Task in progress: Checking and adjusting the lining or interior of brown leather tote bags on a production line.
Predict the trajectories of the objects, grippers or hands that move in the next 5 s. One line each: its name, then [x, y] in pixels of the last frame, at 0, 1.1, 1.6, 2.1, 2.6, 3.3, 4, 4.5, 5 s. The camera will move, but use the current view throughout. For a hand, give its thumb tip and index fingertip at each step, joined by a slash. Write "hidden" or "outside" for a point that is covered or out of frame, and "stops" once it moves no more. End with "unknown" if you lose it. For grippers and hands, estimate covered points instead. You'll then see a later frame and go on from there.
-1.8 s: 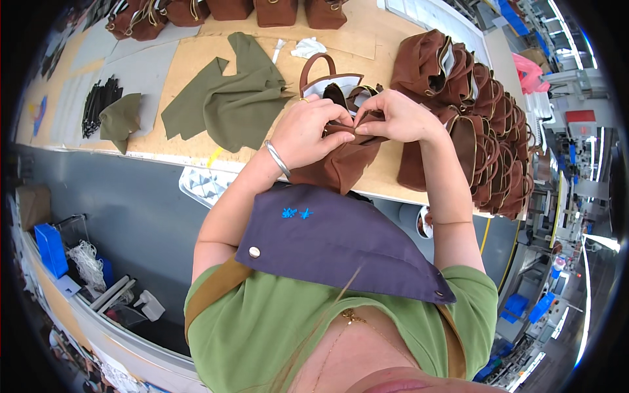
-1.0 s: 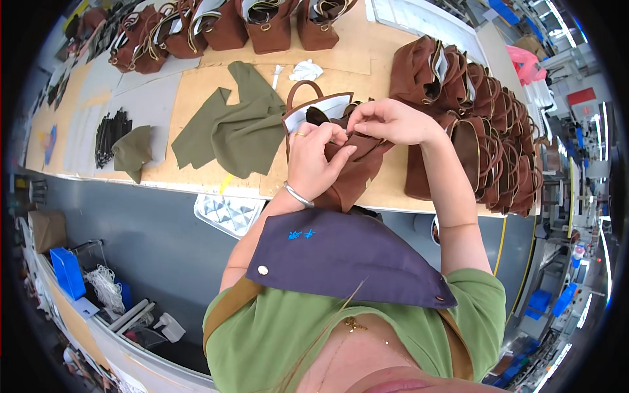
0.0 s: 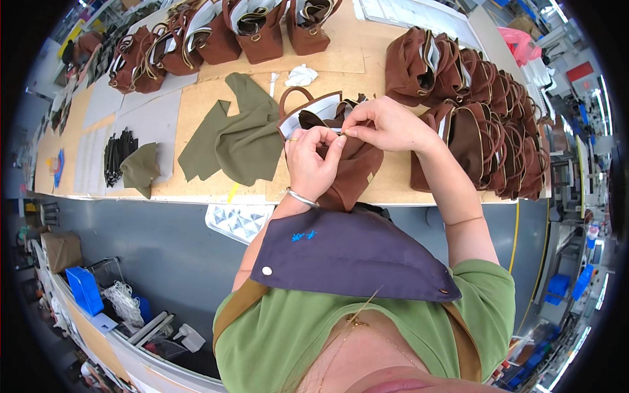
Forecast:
brown leather tote bag: [344, 160] [329, 154] [343, 132] [353, 127] [351, 129] [357, 154] stops
left hand: [343, 140]/[335, 143] [280, 145]/[292, 136] [333, 178]/[343, 172] [340, 146]/[344, 142] [335, 171]/[341, 169] [343, 149]/[338, 142] [341, 150]/[334, 143] [341, 150]/[336, 143] [345, 141]/[341, 134]
right hand: [351, 136]/[347, 130] [344, 151]/[348, 143] [381, 157]/[380, 149] [367, 157]/[370, 146] [352, 159]/[350, 157] [363, 145]/[360, 142] [364, 148]/[358, 145] [364, 152]/[359, 149] [362, 154]/[360, 148]

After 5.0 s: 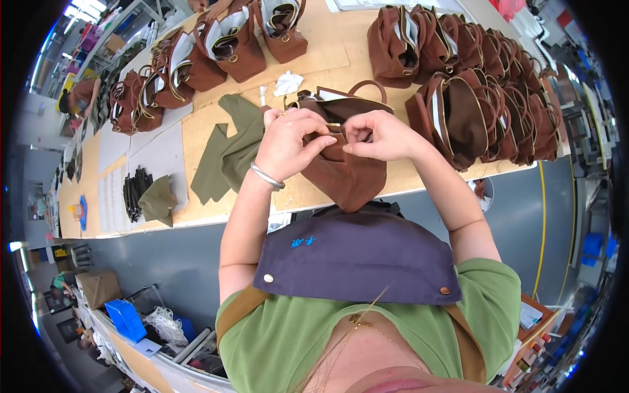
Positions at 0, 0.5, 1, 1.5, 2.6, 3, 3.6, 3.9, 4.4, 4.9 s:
left hand: [328, 143]/[322, 137] [332, 138]/[325, 136] [331, 140]/[324, 137] [335, 137]/[323, 138] [329, 135]/[330, 134] [343, 135]/[339, 135] [303, 146]/[300, 143] [322, 161]/[328, 144] [324, 153]/[325, 146] [325, 156]/[324, 154]
right hand: [349, 151]/[347, 145] [350, 137]/[342, 132] [350, 137]/[343, 135] [349, 140]/[344, 136] [342, 149]/[349, 148] [349, 151]/[354, 150] [366, 163]/[363, 142] [363, 158]/[359, 141] [357, 152]/[352, 143] [353, 157]/[347, 152]

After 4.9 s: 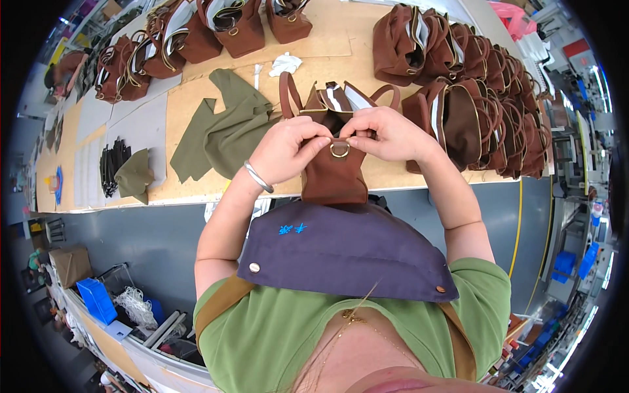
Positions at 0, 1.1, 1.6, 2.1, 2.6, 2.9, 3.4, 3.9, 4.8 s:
brown leather tote bag: [334, 147] [320, 144] [324, 130] [329, 127] [331, 129] [325, 130] [327, 130] [326, 128] [334, 150]
left hand: [326, 143]/[324, 141] [298, 130]/[277, 98] [285, 128]/[286, 112] [319, 150]/[332, 152] [317, 139]/[312, 134] [304, 158]/[296, 152] [309, 142]/[299, 146] [342, 182]/[341, 175] [330, 148]/[329, 141]
right hand: [353, 148]/[348, 142] [355, 123]/[344, 122] [403, 118]/[397, 119] [348, 127]/[341, 126] [343, 157]/[327, 135] [337, 148]/[337, 141] [342, 148]/[343, 142] [335, 146]/[338, 143] [355, 127]/[343, 130]

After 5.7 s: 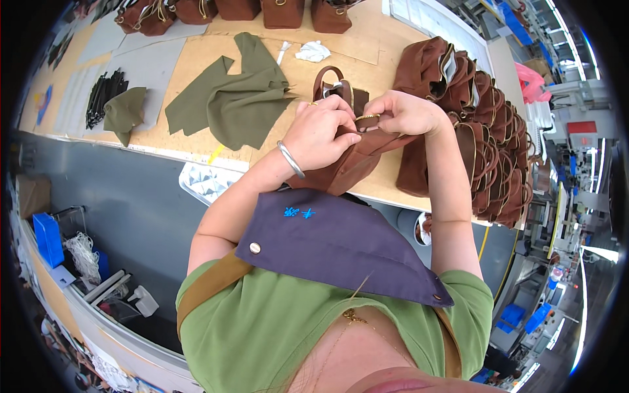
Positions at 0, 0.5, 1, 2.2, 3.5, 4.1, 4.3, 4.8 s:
left hand: [354, 140]/[349, 136] [353, 136]/[346, 133] [355, 135]/[347, 132] [349, 141]/[349, 130] [352, 109]/[349, 105] [355, 101]/[353, 102] stops
right hand: [381, 129]/[367, 132] [371, 128]/[361, 130] [369, 141]/[361, 131] [368, 138]/[365, 133] [370, 118]/[374, 109] [369, 111]/[370, 105] [368, 113]/[371, 109] [366, 111]/[371, 101]

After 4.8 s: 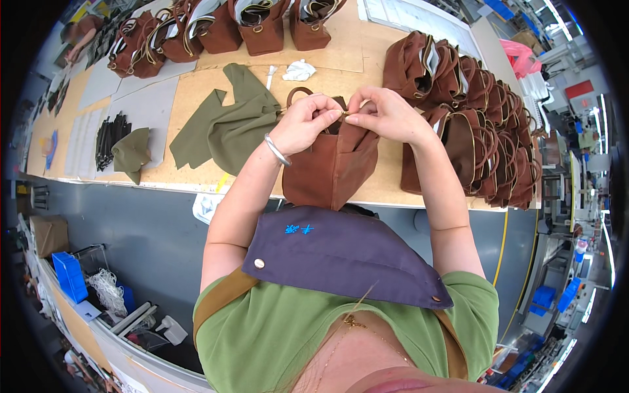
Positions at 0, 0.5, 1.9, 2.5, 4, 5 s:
brown leather tote bag: [330, 154] [332, 154] [335, 122] [334, 121] [349, 158] [351, 157]
left hand: [339, 113]/[339, 119] [331, 115]/[327, 110] [334, 151]/[337, 145] [327, 159]/[329, 157] [332, 141]/[327, 129] [335, 142]/[327, 131]
right hand: [350, 121]/[354, 111] [354, 120]/[356, 100] [388, 146]/[383, 144] [344, 150]/[344, 147] [352, 141]/[348, 139] [356, 144]/[349, 141]

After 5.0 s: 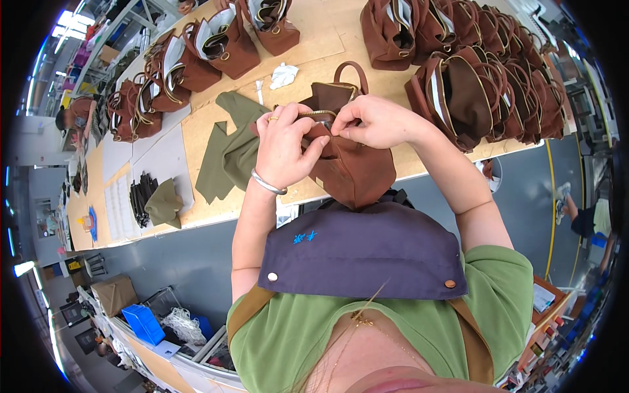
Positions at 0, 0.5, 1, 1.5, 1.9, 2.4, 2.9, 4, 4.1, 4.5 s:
left hand: [324, 141]/[313, 133] [319, 138]/[313, 130] [316, 130]/[311, 123] [319, 126]/[314, 122] [321, 122]/[313, 120] [321, 124]/[315, 120] [325, 125]/[315, 124] [322, 124]/[310, 125] [322, 124]/[310, 124] [319, 121]/[313, 119]
right hand: [346, 135]/[339, 133] [340, 141]/[344, 139] [338, 114]/[338, 114] [334, 112]/[335, 112] [334, 112]/[332, 113] [335, 112]/[333, 108] [335, 114]/[332, 113] [332, 116]/[328, 117] [332, 117]/[328, 117] [332, 121]/[331, 116]

